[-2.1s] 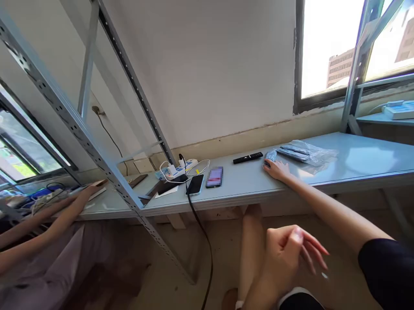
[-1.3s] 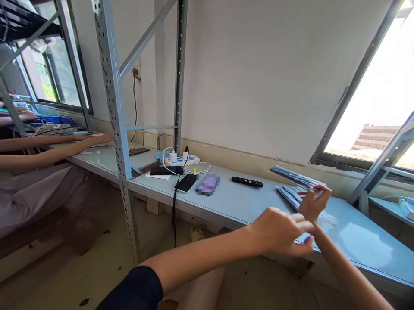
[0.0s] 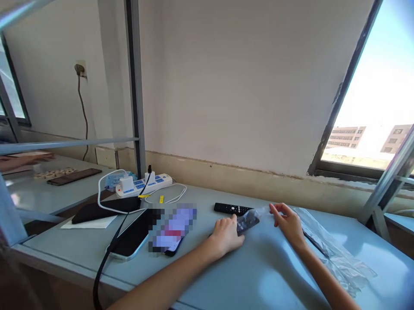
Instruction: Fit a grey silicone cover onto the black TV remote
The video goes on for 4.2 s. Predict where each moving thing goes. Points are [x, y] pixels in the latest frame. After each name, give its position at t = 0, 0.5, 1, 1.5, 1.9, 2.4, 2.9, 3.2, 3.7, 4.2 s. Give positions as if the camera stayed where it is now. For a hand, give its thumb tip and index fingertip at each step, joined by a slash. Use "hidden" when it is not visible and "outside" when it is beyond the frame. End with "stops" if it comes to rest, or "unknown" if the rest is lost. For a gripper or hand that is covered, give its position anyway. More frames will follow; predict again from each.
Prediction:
black TV remote: [242, 225] [240, 224] [237, 227] [238, 225] [237, 220] [244, 225] [241, 229] [237, 232] [234, 234] [232, 234]
clear plastic sleeve: [249, 220] [247, 222] [245, 223] [246, 223] [247, 218] [252, 223] [250, 227] [249, 232] stops
left hand: [240, 238]/[236, 223] [246, 236]/[236, 222] [244, 237]/[237, 222] [244, 236]/[238, 223] [242, 229]/[242, 213] [249, 238]/[248, 220] [250, 240]/[246, 221] [258, 230]/[254, 223] [263, 236]/[260, 236] [262, 247]/[254, 225]
right hand: [268, 204]/[270, 212] [270, 212]/[267, 220] [259, 215]/[253, 219] [260, 212]/[255, 221] [269, 213]/[259, 215] [259, 215]/[257, 220] [256, 221]/[256, 226] [255, 222]/[258, 230] [253, 226]/[260, 236] [253, 226]/[257, 233]

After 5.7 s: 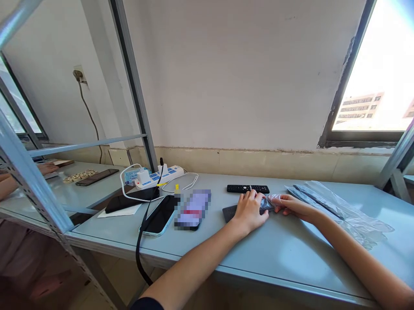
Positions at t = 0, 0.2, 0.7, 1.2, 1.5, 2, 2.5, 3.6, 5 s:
black TV remote: [246, 208] [246, 209] [246, 209] [247, 209] [246, 209] [246, 209] [247, 206] [262, 192] [252, 194]
clear plastic sleeve: [261, 205] [261, 205] [261, 205] [261, 205] [260, 205] [259, 205] [260, 202] [261, 192] [301, 211]
left hand: [266, 212]/[264, 200] [267, 211]/[264, 199] [267, 212]/[263, 199] [267, 212]/[262, 199] [265, 215]/[260, 200] [264, 215]/[257, 198] [264, 213]/[258, 200] [252, 200]/[252, 189] [265, 206]/[268, 205]
right hand: [265, 200]/[267, 204] [265, 200]/[267, 204] [266, 199]/[268, 204] [266, 200]/[268, 204] [266, 199]/[268, 204] [266, 199]/[268, 205] [266, 197]/[269, 204] [277, 184]/[275, 187] [280, 199]/[280, 193]

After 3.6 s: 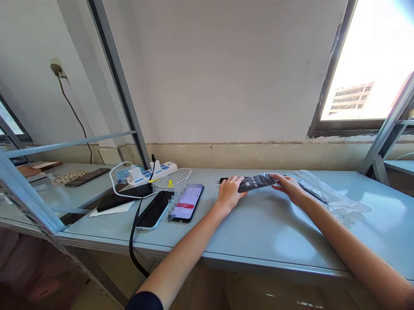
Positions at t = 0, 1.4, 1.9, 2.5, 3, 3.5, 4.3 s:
black TV remote: [252, 183] [243, 185] stops
clear plastic sleeve: [252, 183] [288, 198] [291, 209] [283, 207] [271, 204] [315, 151] [321, 185]
left hand: [244, 191]/[244, 181] [255, 196]/[259, 194] [260, 205]/[259, 204] [257, 204]/[255, 201] [248, 196]/[250, 193] [244, 190]/[247, 184] [255, 190]/[258, 183]
right hand: [267, 175]/[265, 178] [270, 188]/[269, 182] [259, 185]/[258, 184] [261, 185]/[260, 183] [262, 194]/[255, 191] [330, 157]/[322, 156] [320, 169]/[315, 169]

